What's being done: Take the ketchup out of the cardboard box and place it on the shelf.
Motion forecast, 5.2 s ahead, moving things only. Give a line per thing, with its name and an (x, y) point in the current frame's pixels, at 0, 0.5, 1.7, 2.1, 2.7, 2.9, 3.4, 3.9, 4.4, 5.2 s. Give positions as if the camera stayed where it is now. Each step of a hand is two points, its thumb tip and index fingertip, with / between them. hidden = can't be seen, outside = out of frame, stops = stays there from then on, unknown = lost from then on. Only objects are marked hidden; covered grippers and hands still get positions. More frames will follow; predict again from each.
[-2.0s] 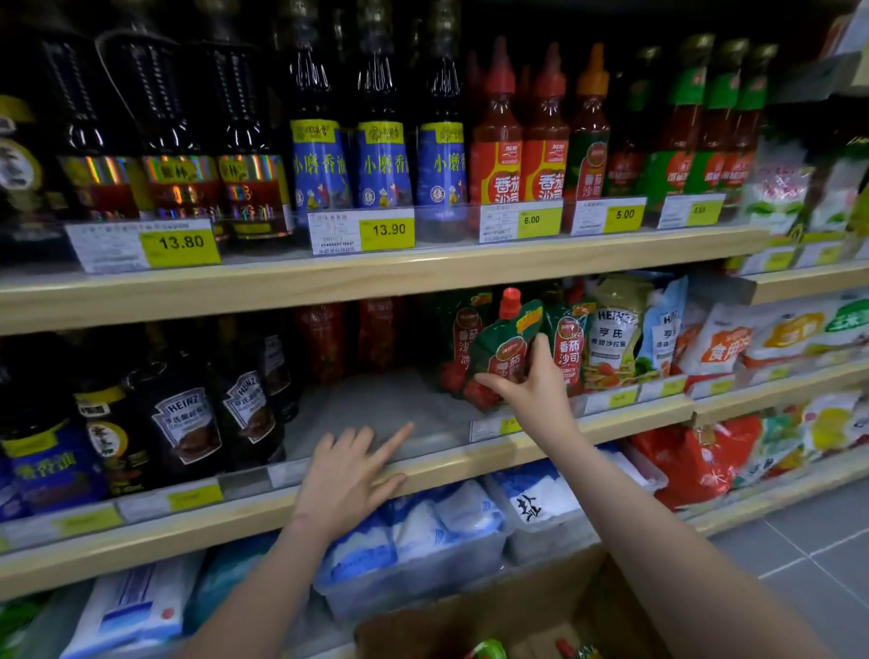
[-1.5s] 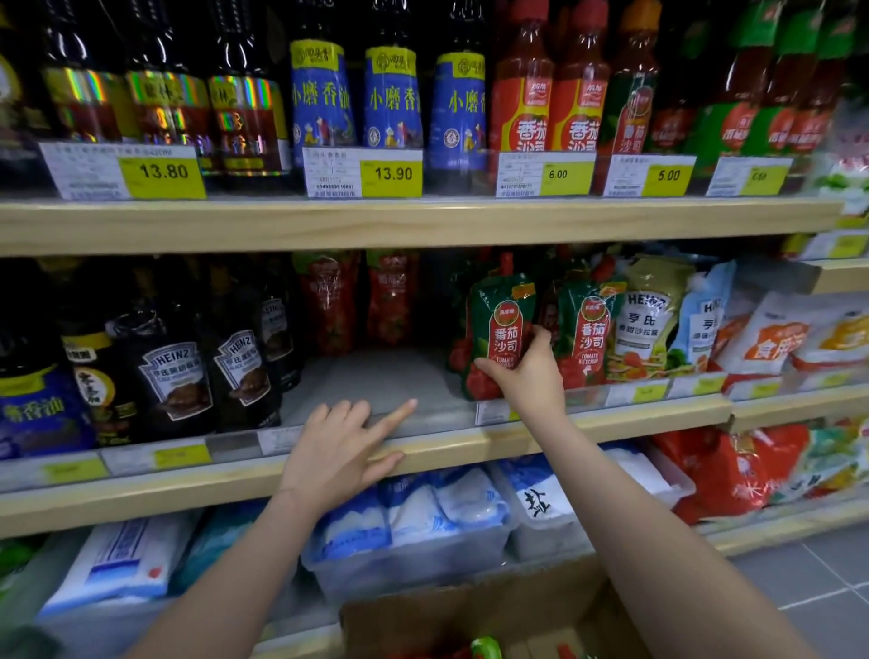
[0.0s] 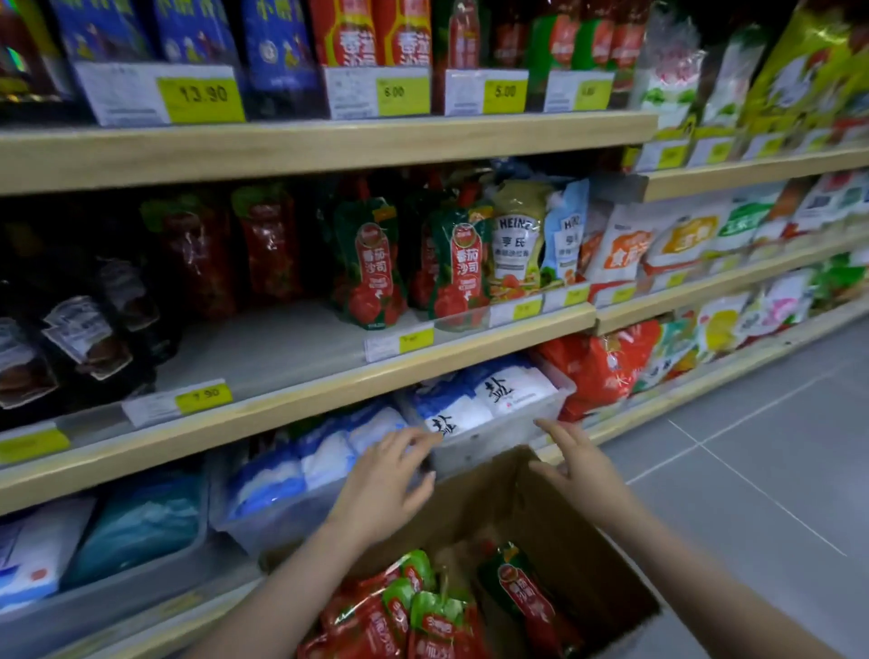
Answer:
green ketchup pouch with red cap: (524, 598) (524, 598) (528, 597) (509, 536) (499, 474) (492, 472) (453, 411) (458, 413) (487, 398) (404, 258)
left hand: (434, 473)/(442, 438) (495, 549)/(489, 520) (495, 544)/(496, 552) (493, 494)/(495, 502) (503, 518)/(486, 464) (500, 521)/(480, 465) (482, 443)/(457, 421) (492, 451)/(459, 420) (503, 451)/(469, 400) (308, 403)/(290, 345)
right hand: (527, 459)/(532, 415) (560, 507)/(554, 462) (565, 508)/(560, 465) (560, 512)/(554, 466) (525, 411)/(514, 424) (514, 396)/(505, 413) (520, 449)/(514, 463) (528, 440)/(522, 457) (472, 417)/(491, 386) (384, 274)/(406, 254)

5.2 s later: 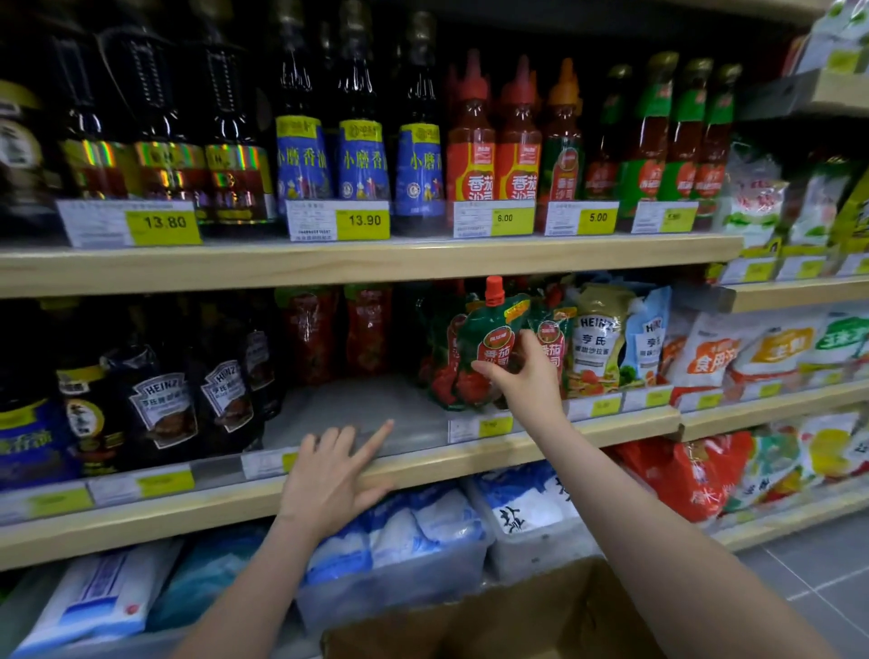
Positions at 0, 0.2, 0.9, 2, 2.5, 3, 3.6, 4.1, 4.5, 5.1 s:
green ketchup pouch with red cap: (490, 348) (474, 355) stops
red ketchup pouch with green top: hidden hidden hidden outside outside (457, 619) (439, 452) (392, 368) (395, 367) (385, 348)
left hand: (391, 475)/(380, 417) (389, 477)/(381, 417) (388, 474)/(378, 415) (378, 512)/(371, 469) (412, 556)/(383, 480) outside/(453, 610) (445, 493)/(435, 461) (403, 397)/(392, 376) (414, 396)/(364, 360) (400, 385)/(357, 351)
right hand: (474, 362)/(495, 346) (458, 368)/(481, 357) (493, 430)/(511, 392) outside outside (453, 533)/(453, 512) (502, 453)/(491, 446) (505, 423)/(507, 395) (502, 427)/(500, 400) (502, 421)/(498, 410)

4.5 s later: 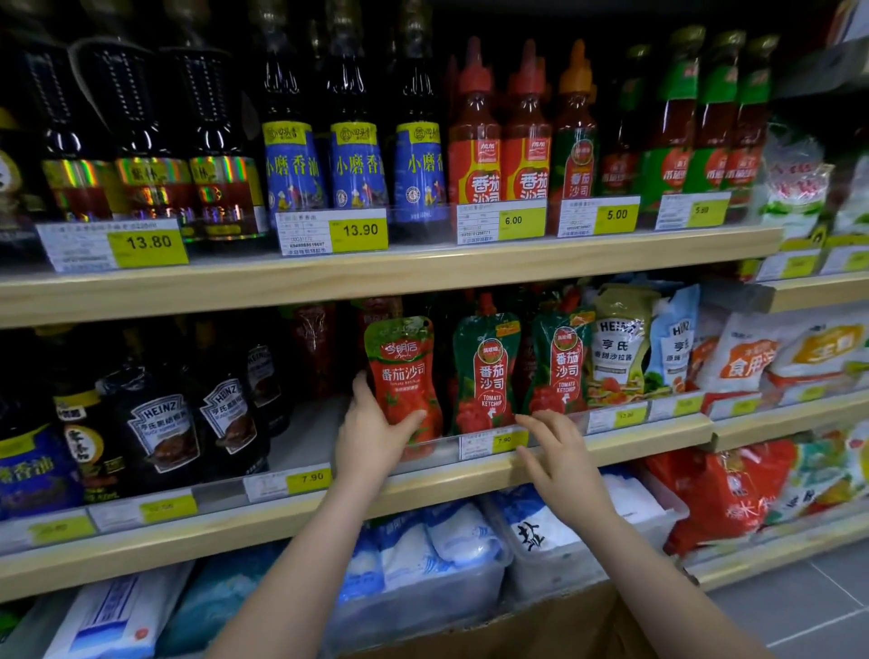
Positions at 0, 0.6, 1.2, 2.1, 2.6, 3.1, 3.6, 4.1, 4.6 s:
red ketchup pouch with green top: (403, 380) (394, 359) stops
red ketchup pouch with green top: outside outside outside outside outside outside outside (505, 606) (510, 540)
left hand: (425, 411)/(371, 374) (411, 398)/(365, 362) (400, 443)/(378, 412) (390, 497)/(364, 450) (389, 496)/(363, 450) (393, 513)/(362, 451) outside/(472, 657) (517, 656)/(502, 603) (525, 577)/(506, 539)
right hand: (519, 443)/(516, 414) (519, 437)/(515, 424) (519, 446)/(514, 418) outside outside outside (473, 594)/(472, 586) (521, 522)/(509, 540) (537, 472)/(519, 481)

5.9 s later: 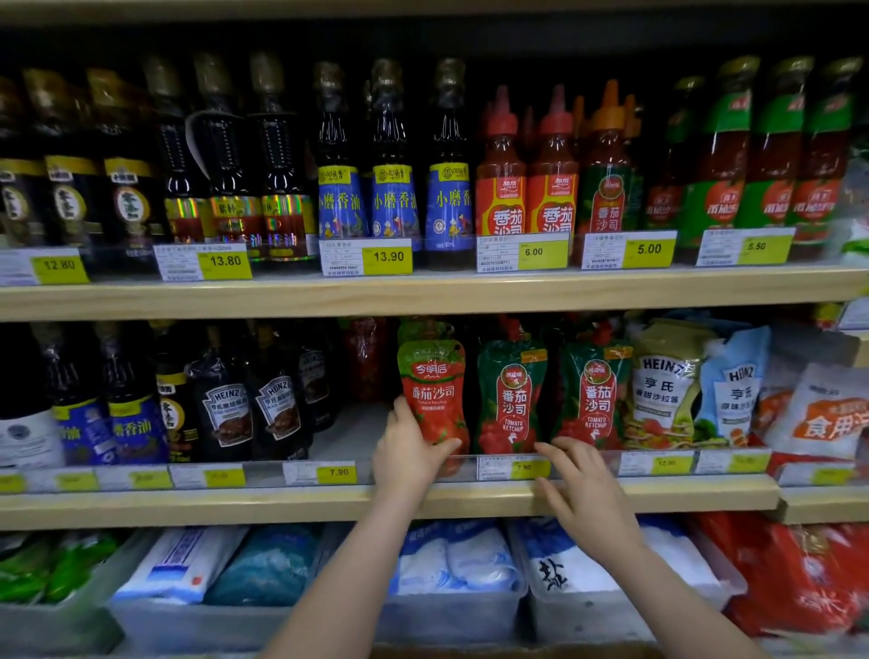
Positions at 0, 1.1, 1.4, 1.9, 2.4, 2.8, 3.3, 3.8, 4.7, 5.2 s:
red ketchup pouch with green top: (434, 401) (430, 381) stops
red ketchup pouch with green top: outside outside outside outside outside outside outside (481, 647) (510, 575) (512, 549)
left hand: (458, 437)/(411, 400) (447, 413)/(403, 387) (445, 465)/(420, 425) (418, 520)/(405, 467) (421, 520)/(406, 476) (421, 521)/(404, 476) (430, 573)/(403, 483) outside/(474, 642) (523, 643)/(493, 576) (524, 620)/(503, 568)
right hand: (540, 474)/(536, 441) (541, 481)/(531, 452) (542, 490)/(531, 448) outside/(502, 631) outside outside outside (464, 581)/(462, 558) (503, 520)/(520, 502) (502, 568)/(505, 539)

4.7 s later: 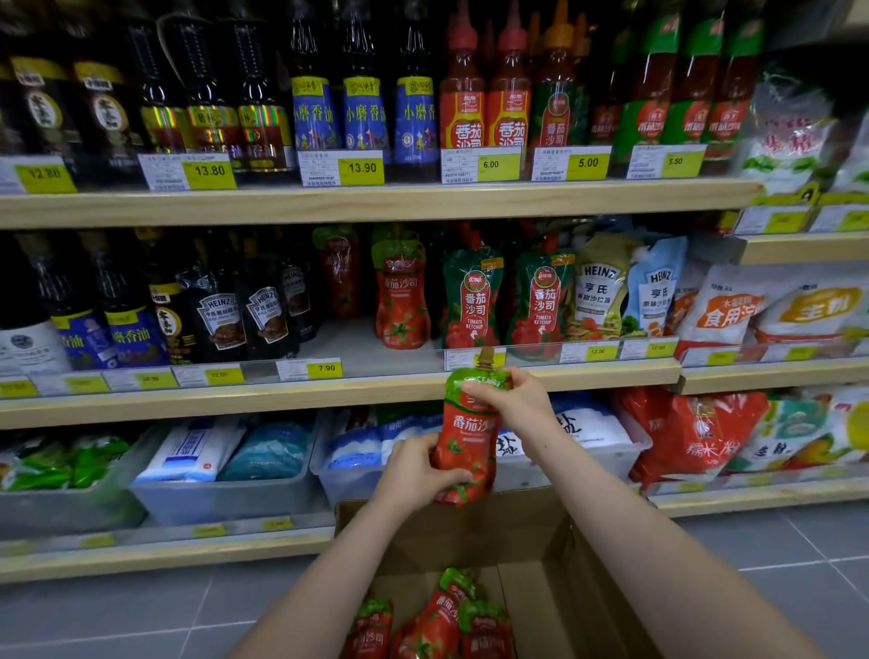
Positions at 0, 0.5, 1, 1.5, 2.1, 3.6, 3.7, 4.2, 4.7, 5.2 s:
red ketchup pouch with green top: (470, 433) (472, 415) (458, 380) (396, 327) (400, 309) stops
red ketchup pouch with green top: (437, 622) (437, 622) (437, 622) (437, 622) (437, 622) (437, 622) (437, 622) (443, 617) (438, 601) (446, 512)
left hand: (477, 471)/(456, 434) (478, 455)/(464, 426) (336, 422)/(319, 367) (322, 422)/(322, 356) (330, 410)/(323, 354) (476, 588)/(489, 561) (477, 599)/(484, 565) (458, 617)/(444, 573) (459, 599)/(443, 574) (482, 509)/(467, 475)
right hand: (462, 382)/(476, 370) (462, 418)/(465, 401) (449, 381)/(455, 364) (389, 332)/(397, 313) (392, 310)/(403, 293) (595, 562)/(599, 514) (611, 565)/(608, 510) (588, 559)/(605, 514) (585, 565)/(602, 516) (511, 485)/(529, 466)

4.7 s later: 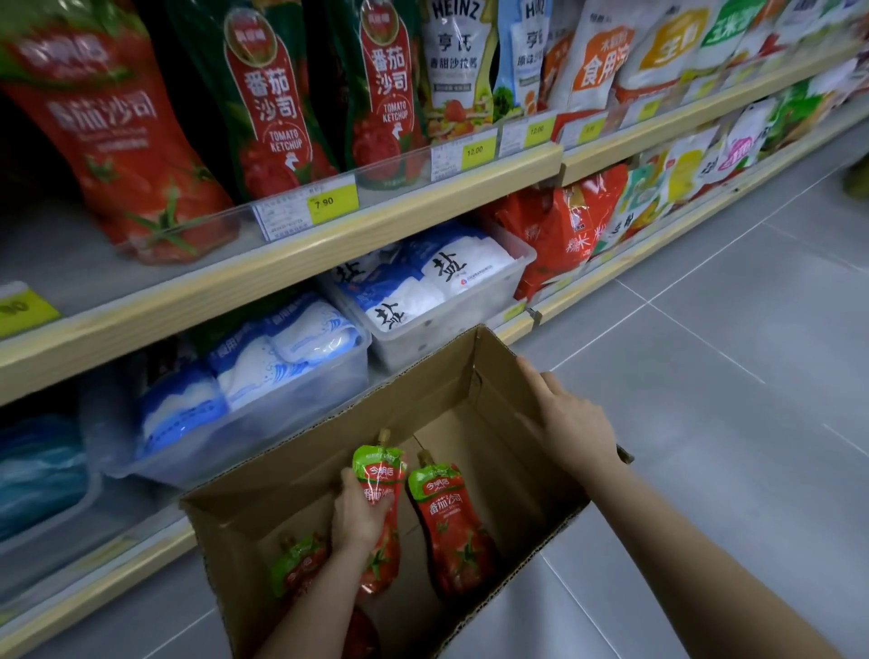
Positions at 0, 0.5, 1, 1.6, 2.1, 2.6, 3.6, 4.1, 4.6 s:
red ketchup pouch with green top: (377, 516) (368, 451) (297, 445) (149, 373) (125, 337) (141, 303) outside outside outside
left hand: (394, 492)/(367, 478) (401, 410)/(363, 378) (369, 481)/(331, 405) (292, 407)/(270, 363) (270, 352)/(248, 333) (280, 352)/(243, 322) outside outside outside
right hand: (516, 405)/(520, 349) (431, 369)/(440, 333) (331, 295)/(321, 310) (320, 362)/(342, 362) (301, 349)/(307, 367) (317, 356)/(332, 374) outside outside outside

